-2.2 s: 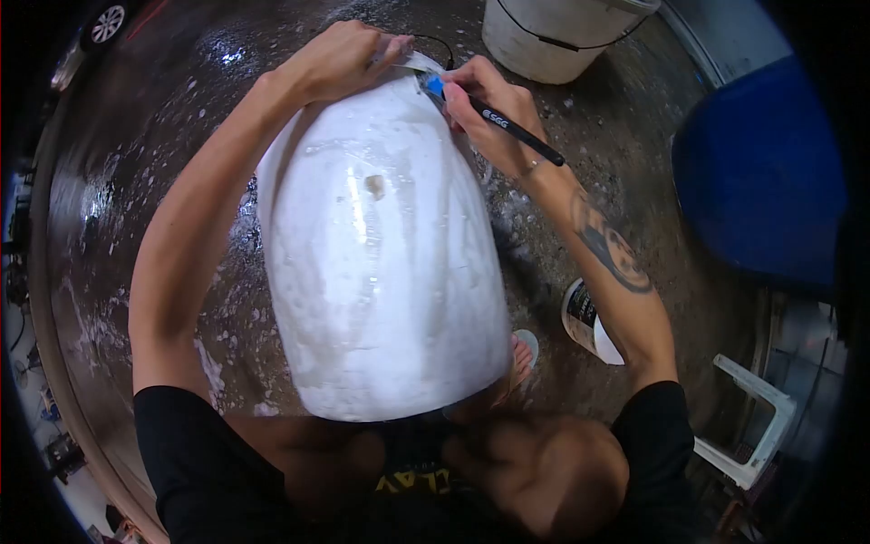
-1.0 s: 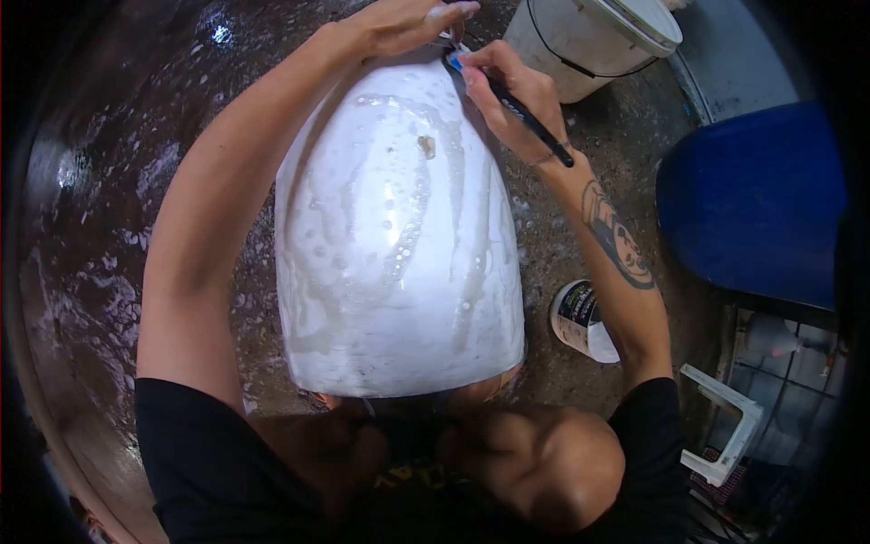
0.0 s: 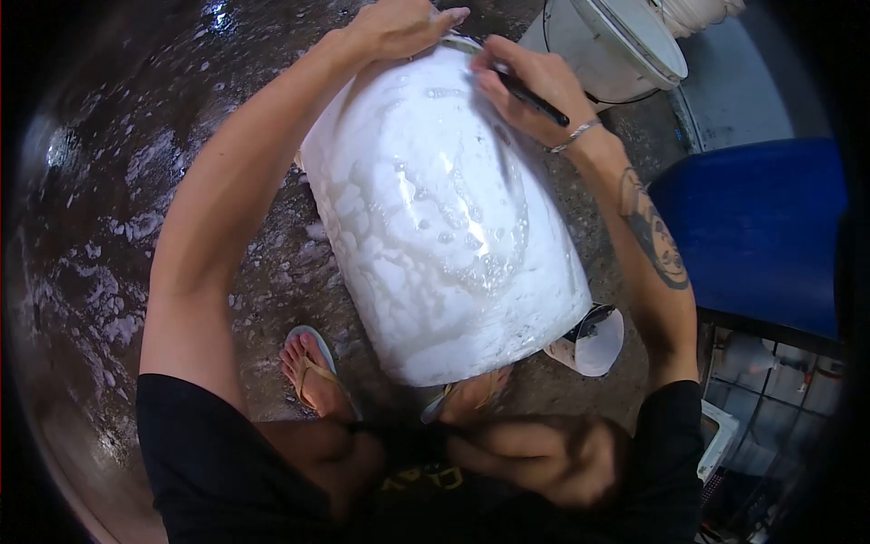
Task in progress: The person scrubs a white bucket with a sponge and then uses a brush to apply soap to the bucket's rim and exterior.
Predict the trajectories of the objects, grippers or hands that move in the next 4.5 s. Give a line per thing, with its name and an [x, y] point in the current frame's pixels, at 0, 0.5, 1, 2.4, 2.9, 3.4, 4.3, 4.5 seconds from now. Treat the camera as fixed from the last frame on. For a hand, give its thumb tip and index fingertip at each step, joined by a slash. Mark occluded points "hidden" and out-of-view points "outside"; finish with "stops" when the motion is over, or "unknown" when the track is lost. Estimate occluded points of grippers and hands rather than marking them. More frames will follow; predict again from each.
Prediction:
large white plastic bucket: [438, 207] [431, 205] [424, 207] [458, 186] [466, 182] [467, 186] [484, 182] [478, 191]
black detailing brush with blue collar: [517, 88] [468, 62] [478, 70] [529, 63] [537, 77] [506, 62] [536, 54] [547, 57]
left hand: [452, 20]/[436, 28] outside/[440, 20] [463, 41]/[462, 41] [406, 9]/[434, 9] [429, 36]/[443, 24] [458, 21]/[455, 9] [466, 18]/[462, 12] [475, 22]/[473, 11]
right hand: [486, 77]/[488, 64] [447, 48]/[454, 23] [445, 51]/[448, 31] [516, 52]/[520, 53] [503, 57]/[503, 53] [484, 49]/[488, 51] [507, 34]/[501, 43] [507, 42]/[502, 49]

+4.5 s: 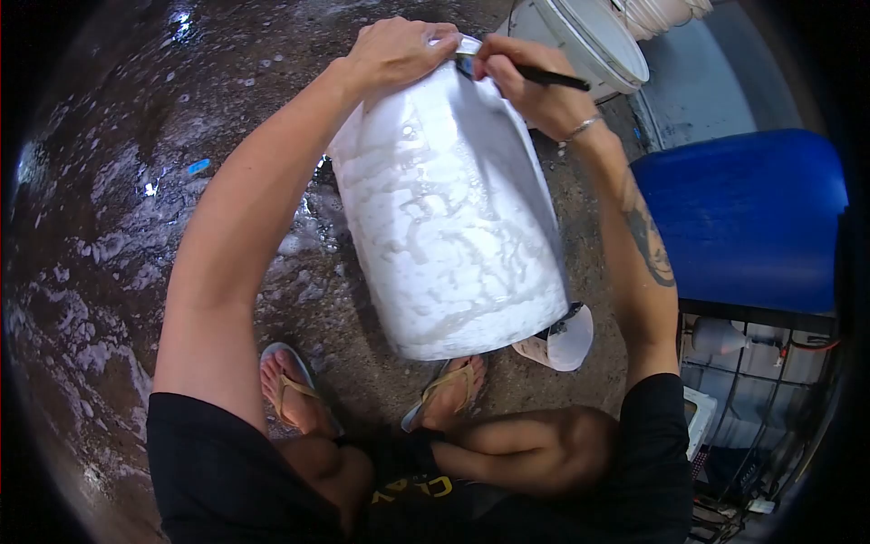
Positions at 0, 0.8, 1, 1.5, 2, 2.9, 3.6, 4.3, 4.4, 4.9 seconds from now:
large white plastic bucket: [449, 201] [457, 200] [456, 204] [461, 209] [460, 215] [447, 210] [441, 214] [432, 213] [434, 214] [443, 214]
black detailing brush with blue collar: [522, 72] [493, 111] [464, 123] [509, 124] [493, 170] [547, 124] [501, 132] [552, 140] [533, 137] [516, 154]
left hand: [449, 35]/[447, 24] [457, 21]/[438, 44] [465, 27]/[445, 45] [488, 58]/[495, 53] [499, 59]/[492, 51] [460, 54]/[462, 46] [440, 53]/[440, 46] [420, 54]/[418, 45] [424, 50]/[422, 43] [460, 56]/[456, 48]
right hand: [484, 58]/[478, 64] [463, 91]/[462, 79] [454, 100]/[459, 91] [503, 114]/[500, 106] [489, 150]/[491, 145] [535, 101]/[516, 105] [482, 114]/[459, 123] [537, 118]/[515, 124] [519, 115]/[496, 117] [494, 134]/[480, 139]

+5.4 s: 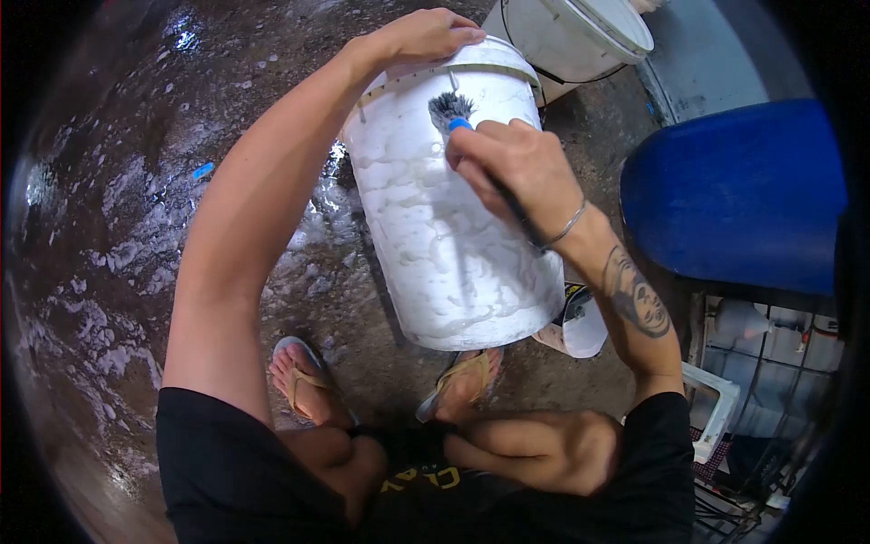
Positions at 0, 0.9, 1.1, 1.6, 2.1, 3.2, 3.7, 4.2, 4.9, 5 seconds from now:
large white plastic bucket: [451, 201] [469, 196] [468, 199] [477, 196] [480, 200] [495, 179] [524, 180] [462, 176] [414, 187] [416, 185]
black detailing brush with blue collar: [489, 170] [455, 123] [456, 153] [469, 121] [464, 127] [483, 153] [626, 167] [562, 318] [630, 302] [631, 243]
left hand: [477, 37]/[480, 39] [497, 38]/[490, 36] [498, 34]/[489, 33] [502, 35]/[481, 38] [500, 37]/[478, 38] [491, 25]/[476, 19] [493, 94]/[488, 31] [440, 41]/[446, 6] [401, 33]/[414, 18] [407, 34]/[423, 16]
right hand: [466, 153]/[467, 151] [449, 105]/[448, 99] [452, 128]/[453, 124] [455, 104]/[454, 93] [469, 103]/[473, 107] [476, 129]/[473, 123] [619, 136]/[611, 144] [554, 334]/[548, 327] [612, 309]/[609, 298] [615, 229]/[599, 204]

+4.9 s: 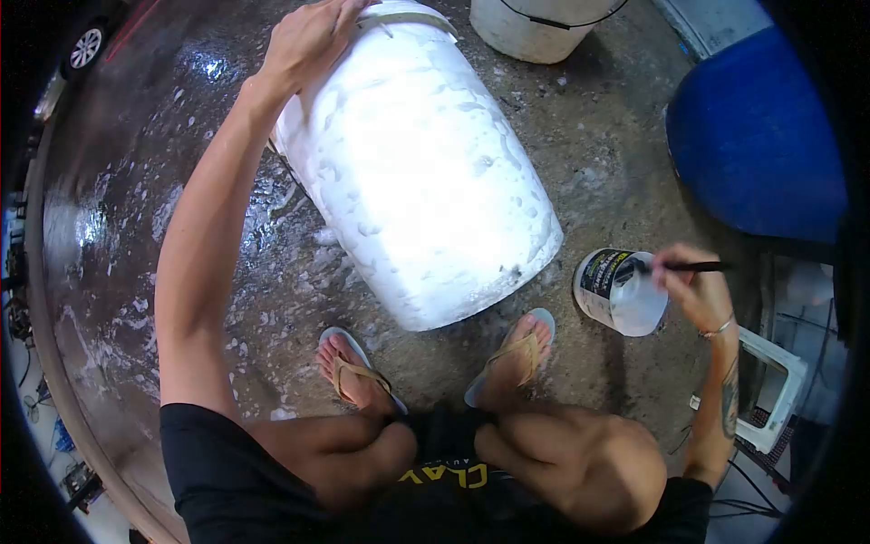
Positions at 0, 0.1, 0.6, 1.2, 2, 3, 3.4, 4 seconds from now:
large white plastic bucket: [415, 166] [419, 163] [413, 163] [386, 174] [352, 188] [357, 185] [369, 175] [404, 168]
black detailing brush with blue collar: [676, 267] [653, 190] [432, 47] [407, 54] [371, 48] [397, 58] [422, 61] [438, 65]
left hand: [355, 23]/[365, 4] [363, 21]/outside [369, 11]/outside [298, 37]/[312, 17] [234, 86]/[244, 56] [237, 84]/[248, 53] [268, 52]/[283, 23] [350, 12]/outside
right hand: [655, 276]/[652, 263] [629, 174]/[606, 146] [402, 34]/[391, 20] [379, 40]/[377, 29] [362, 34]/[336, 59] [377, 47]/[353, 67] [406, 52]/[383, 74] [411, 57]/[404, 69]

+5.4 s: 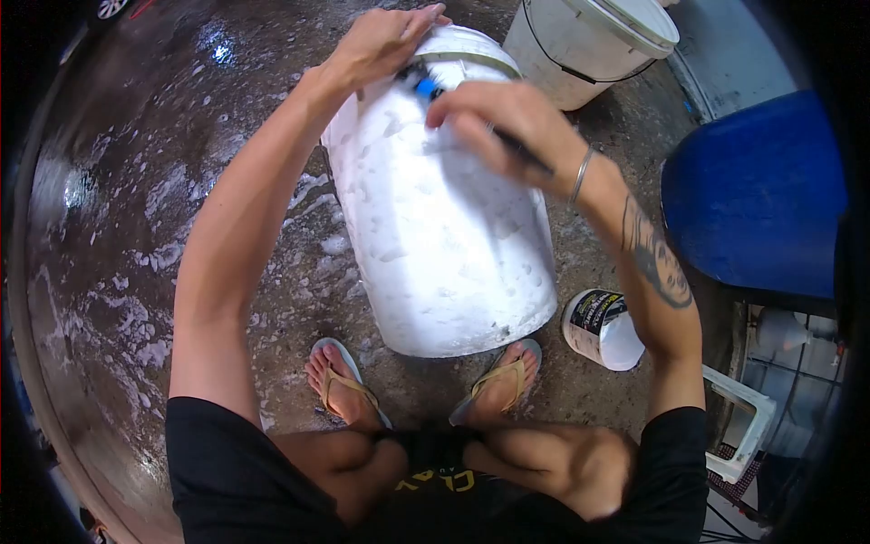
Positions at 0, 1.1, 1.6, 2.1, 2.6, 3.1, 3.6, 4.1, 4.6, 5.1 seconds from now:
large white plastic bucket: [442, 193] [477, 190] [485, 188] [492, 188] [499, 192] [500, 192] [474, 188] [462, 193] stops
black detailing brush with blue collar: [476, 120] [531, 113] [528, 98] [542, 120] [543, 110] [561, 106] [566, 92] [527, 82] [535, 113] [499, 116]
left hand: [435, 32]/[444, 13] [512, 28]/[502, 31] [498, 27]/[495, 21] [506, 25]/[495, 18] [523, 31]/[512, 23] [517, 32]/[514, 26] [451, 31]/[452, 25] [420, 33]/[419, 28] [407, 37]/[410, 36] [420, 32]/[421, 31]
right hand: [465, 100]/[455, 101] [516, 101]/[529, 101] [511, 89]/[527, 84] [523, 98]/[531, 99] [528, 96]/[544, 94] [561, 109]/[565, 105] [573, 70]/[554, 74] [509, 65]/[486, 78] [509, 87]/[483, 100] [474, 102]/[454, 114]

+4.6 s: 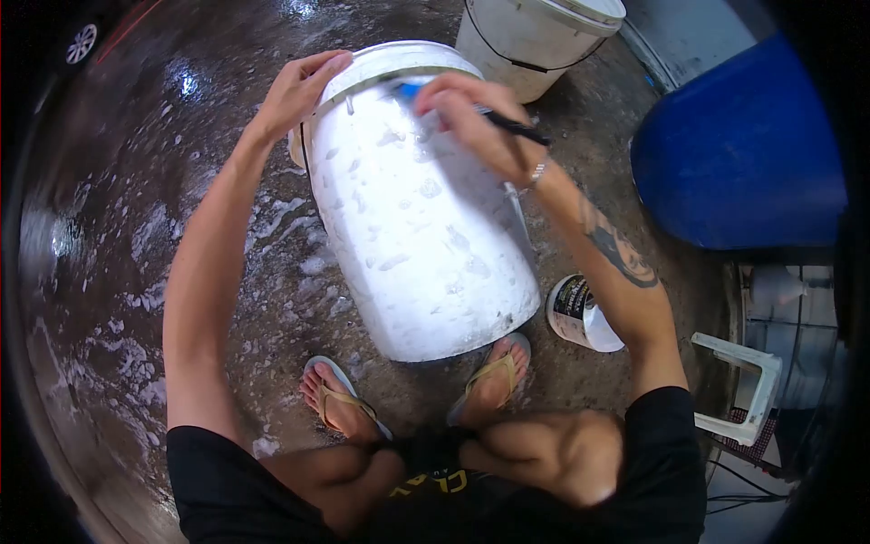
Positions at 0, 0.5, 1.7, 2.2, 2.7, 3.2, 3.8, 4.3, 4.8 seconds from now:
large white plastic bucket: [419, 201] [421, 202] [444, 202] [436, 203] [435, 199] [438, 196] [447, 192] [459, 187] [470, 185]
black detailing brush with blue collar: [470, 112] [435, 121] [593, 319] [621, 220] [467, 109] [463, 111] [452, 124] [498, 116] [488, 104]
left hand: [346, 58]/[353, 56] [358, 52]/[362, 49] [383, 91]/[360, 37] [363, 102]/[329, 57] [376, 85]/[365, 51] [387, 79]/[376, 51] [422, 92]/[406, 32] [447, 92]/[428, 34] [461, 95]/[432, 39]
right hand: [440, 91]/[420, 108] [408, 112]/[393, 126] [583, 323]/[582, 319] [639, 204]/[594, 196] [426, 86]/[415, 87] [421, 89]/[422, 88] [429, 92]/[435, 82] [481, 90]/[492, 82] [471, 83]/[475, 76]

